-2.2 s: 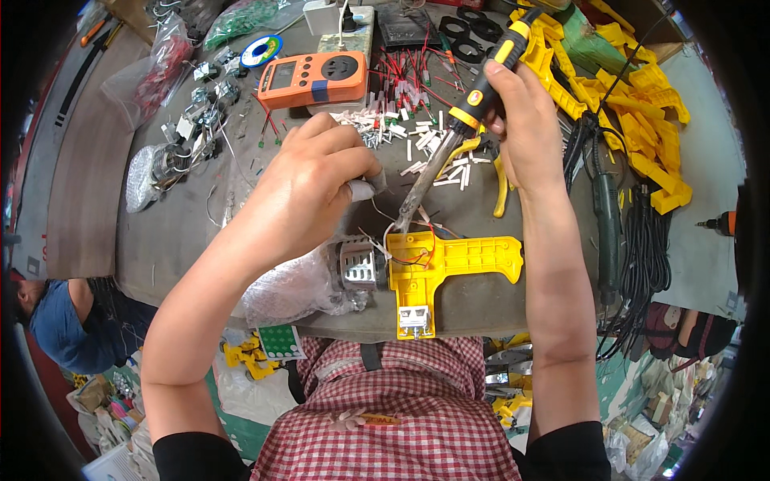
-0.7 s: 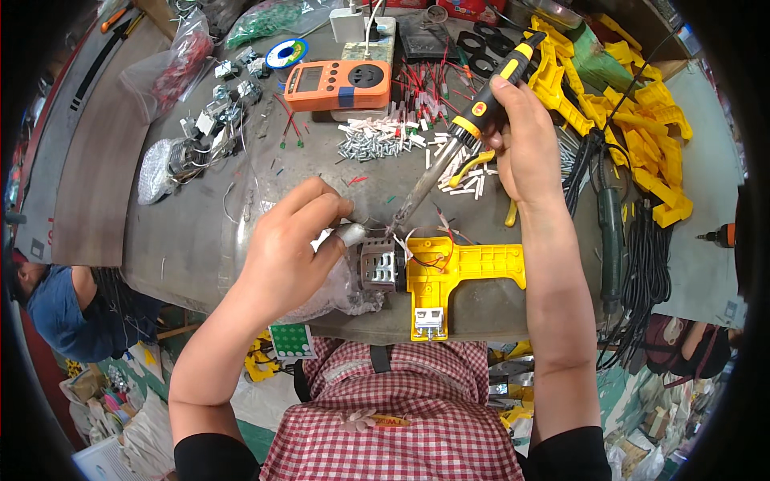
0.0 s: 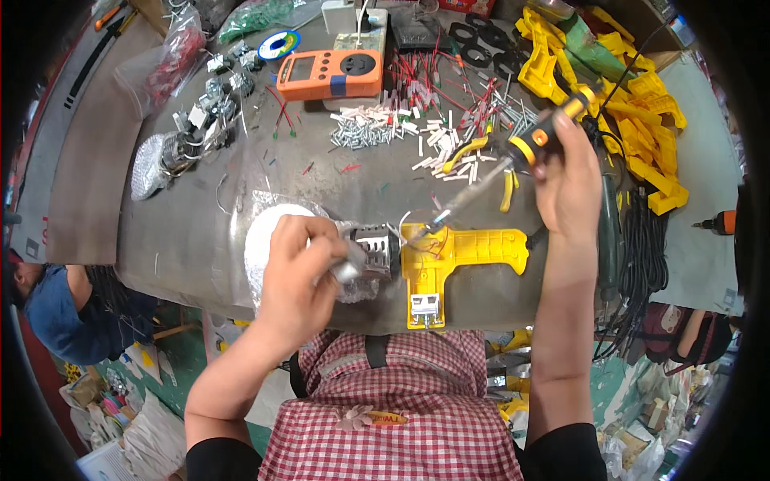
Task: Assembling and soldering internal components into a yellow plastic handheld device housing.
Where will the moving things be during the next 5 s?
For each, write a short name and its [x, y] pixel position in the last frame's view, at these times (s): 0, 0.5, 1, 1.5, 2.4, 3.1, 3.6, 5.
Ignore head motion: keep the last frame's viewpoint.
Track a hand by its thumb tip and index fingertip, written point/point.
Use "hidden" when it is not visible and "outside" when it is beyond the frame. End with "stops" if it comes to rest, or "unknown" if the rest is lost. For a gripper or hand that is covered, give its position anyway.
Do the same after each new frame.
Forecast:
black and yellow soldering iron: [520, 152] [573, 230] [558, 229] [516, 214] [511, 212] [511, 217] [518, 218] [548, 219]
thin solder wire: [375, 266] [390, 285] [405, 305] [410, 282] [262, 171] stops
left hand: [336, 270]/[346, 252] [406, 338]/[412, 336] [379, 310]/[381, 302] [383, 293]/[385, 279] [359, 285]/[346, 269] [399, 259]/[405, 244] [404, 272]/[415, 249] [409, 276]/[420, 252]
right hand: [562, 118]/[549, 123] [626, 217]/[607, 199] [612, 203]/[592, 191] [562, 167]/[544, 160] [548, 167]/[543, 166] [550, 180]/[548, 176] [564, 178]/[550, 172] [595, 186]/[581, 176]

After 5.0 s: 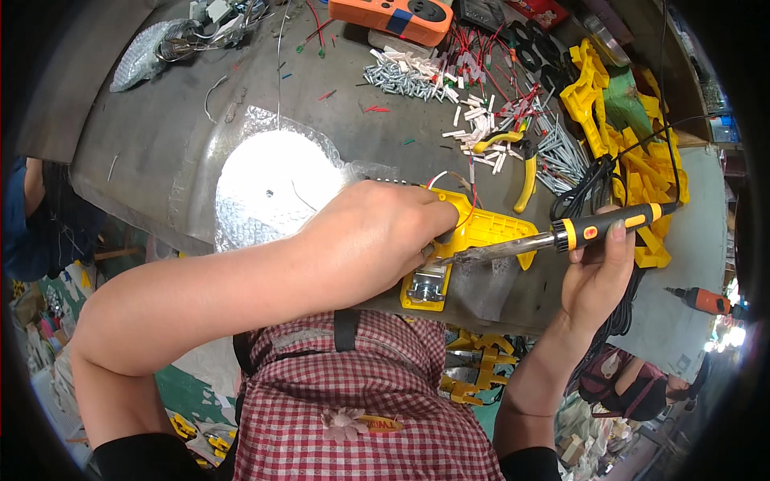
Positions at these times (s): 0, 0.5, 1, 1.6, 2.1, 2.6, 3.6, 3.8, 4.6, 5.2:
black and yellow soldering iron: [565, 234] [557, 233] [552, 235] [551, 235] [552, 235] [551, 235] [555, 231] [555, 231] [550, 231] [535, 237]
thin solder wire: [279, 90] [279, 90] [279, 90] [279, 90] [279, 90] [296, 191] [410, 247] [413, 250] [416, 253] [276, 205]
left hand: [412, 250]/[434, 226] [412, 250]/[433, 229] [409, 254]/[433, 231] [408, 259]/[433, 234] [406, 260]/[430, 239] [346, 262]/[370, 236] [364, 257]/[384, 234] [370, 254]/[391, 235] [375, 261]/[387, 242] [462, 192]/[459, 166]
right hand: [621, 219]/[608, 206] [609, 221]/[593, 210] [603, 221]/[589, 211] [601, 222]/[587, 214] [600, 223]/[588, 213] [599, 222]/[588, 209] [608, 219]/[588, 208] [605, 217]/[590, 209] [597, 217]/[588, 215] [579, 224]/[576, 218]

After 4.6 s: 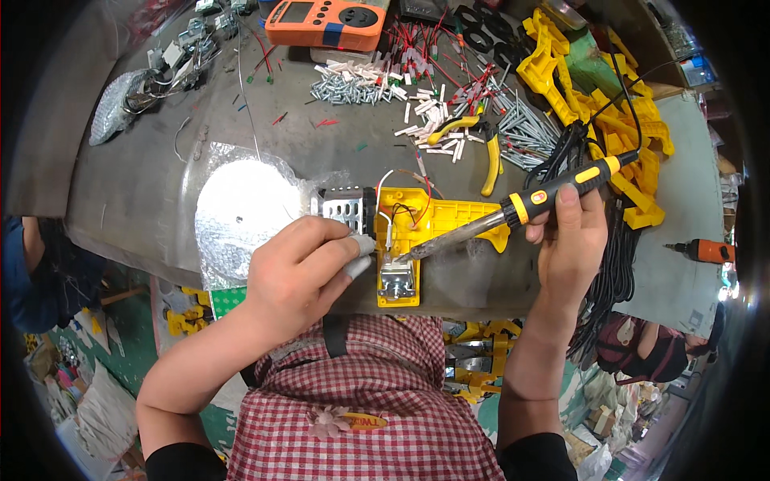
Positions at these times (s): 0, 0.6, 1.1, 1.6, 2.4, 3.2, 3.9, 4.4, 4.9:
black and yellow soldering iron: [517, 209] [507, 218] [513, 212] [515, 215] [523, 226] [525, 225] [581, 99] outside outside
thin solder wire: [380, 253] [244, 228] stops
left hand: [347, 266]/[352, 246] [415, 187]/[416, 162] [369, 246]/[394, 222] [381, 243]/[404, 224] [379, 249]/[395, 235] [384, 251]/[392, 237] stops
right hand: [563, 186]/[555, 186] [546, 197]/[545, 192] [553, 191]/[546, 189] [560, 198]/[553, 193] [572, 211]/[563, 203] [573, 212]/[564, 204] [613, 124]/[614, 113] [462, 17]/[471, 16] [415, 190]/[411, 182]

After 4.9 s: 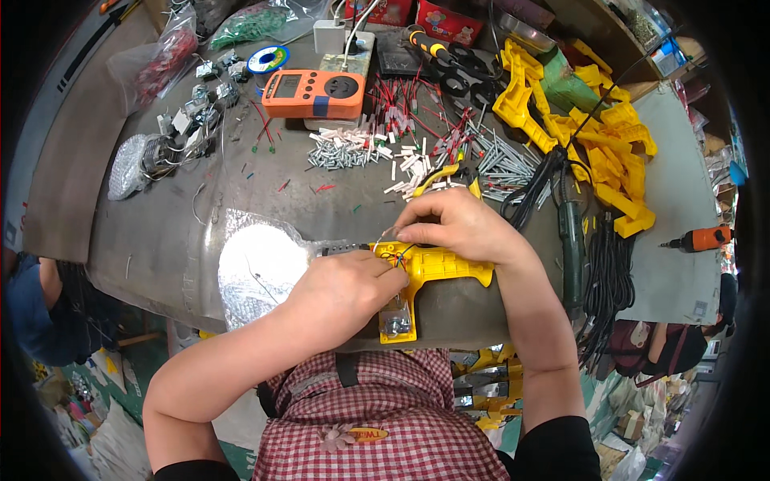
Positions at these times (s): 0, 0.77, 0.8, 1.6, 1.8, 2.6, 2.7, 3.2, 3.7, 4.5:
left hand: [383, 297]/[386, 287] [381, 298]/[387, 286] [381, 298]/[387, 286] [379, 297]/[387, 284] [376, 296]/[388, 283] [366, 297]/[389, 281] [366, 296]/[390, 279] [361, 284]/[380, 266] [376, 303]/[391, 290] [354, 284]/[397, 259]
right hand: [403, 241]/[400, 233] [411, 235]/[408, 231] [409, 235]/[407, 231] [413, 239]/[417, 233] [415, 240]/[416, 234] [388, 341]/[405, 296] [387, 341]/[404, 296] [388, 342]/[402, 298] stops

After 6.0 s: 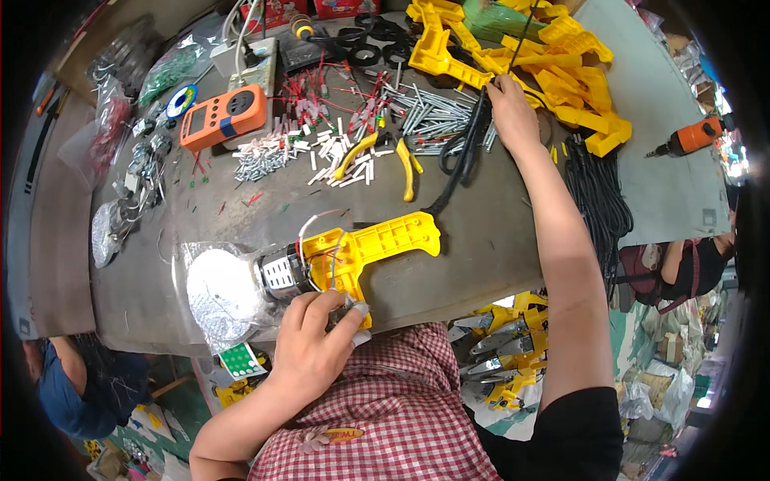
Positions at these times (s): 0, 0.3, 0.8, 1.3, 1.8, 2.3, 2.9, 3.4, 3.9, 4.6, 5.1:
yellow device housing with round metal plate: [337, 255] [316, 274] [320, 265] [315, 268] [320, 266] [326, 270] [323, 261] [324, 262] [325, 259] [313, 259] [309, 256]
bundled black power cord: [472, 132] [521, 112] [325, 32] [254, 79] [293, 69] [288, 78] [300, 76] [292, 78] [428, 154] [510, 185] [502, 171]
metal and white ceramic thermostat: [355, 313] [314, 323] [313, 307] [313, 319] [314, 321] [321, 319] [326, 311] hidden hidden hidden hidden
left hand: [340, 339]/[357, 314] [302, 356]/[311, 333] [310, 352]/[306, 336] [318, 356]/[311, 339] [312, 347]/[303, 349] [309, 355]/[309, 336] [317, 358]/[320, 347] [381, 345]/[395, 325] [390, 321]/[411, 286] [374, 324]/[391, 299] [358, 321]/[379, 273]
right hand: [497, 102]/[489, 87] [509, 90]/[499, 80] [238, 77]/[252, 84] [212, 89]/[229, 84] [221, 89]/[241, 77] [224, 98]/[246, 83] [224, 96]/[244, 85] [226, 99]/[246, 94] [380, 106]/[375, 88] [434, 268]/[427, 237] [430, 247]/[435, 236]

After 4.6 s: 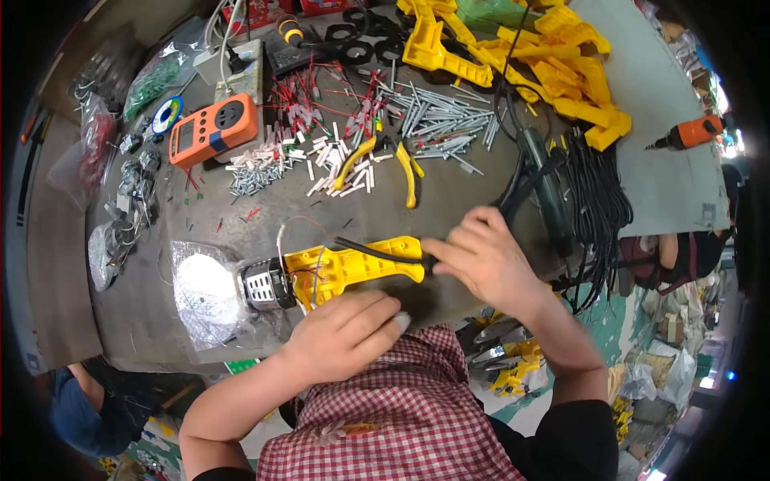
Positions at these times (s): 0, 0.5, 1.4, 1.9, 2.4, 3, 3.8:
bundled black power cord: [517, 192] [512, 179] [510, 180] [497, 186] [495, 190] [496, 187] [500, 193]
left hand: [383, 333]/[399, 310] [366, 328]/[385, 281] [371, 323]/[382, 281] [321, 348]/[325, 301] [321, 346]/[327, 301] [321, 343]/[325, 299] [330, 345]/[322, 305]
right hand: [440, 274]/[432, 243] [435, 252]/[440, 241] [402, 248]/[400, 237] [393, 252]/[392, 247] [388, 260]/[389, 256] [395, 247]/[384, 235] [336, 284]/[332, 269]

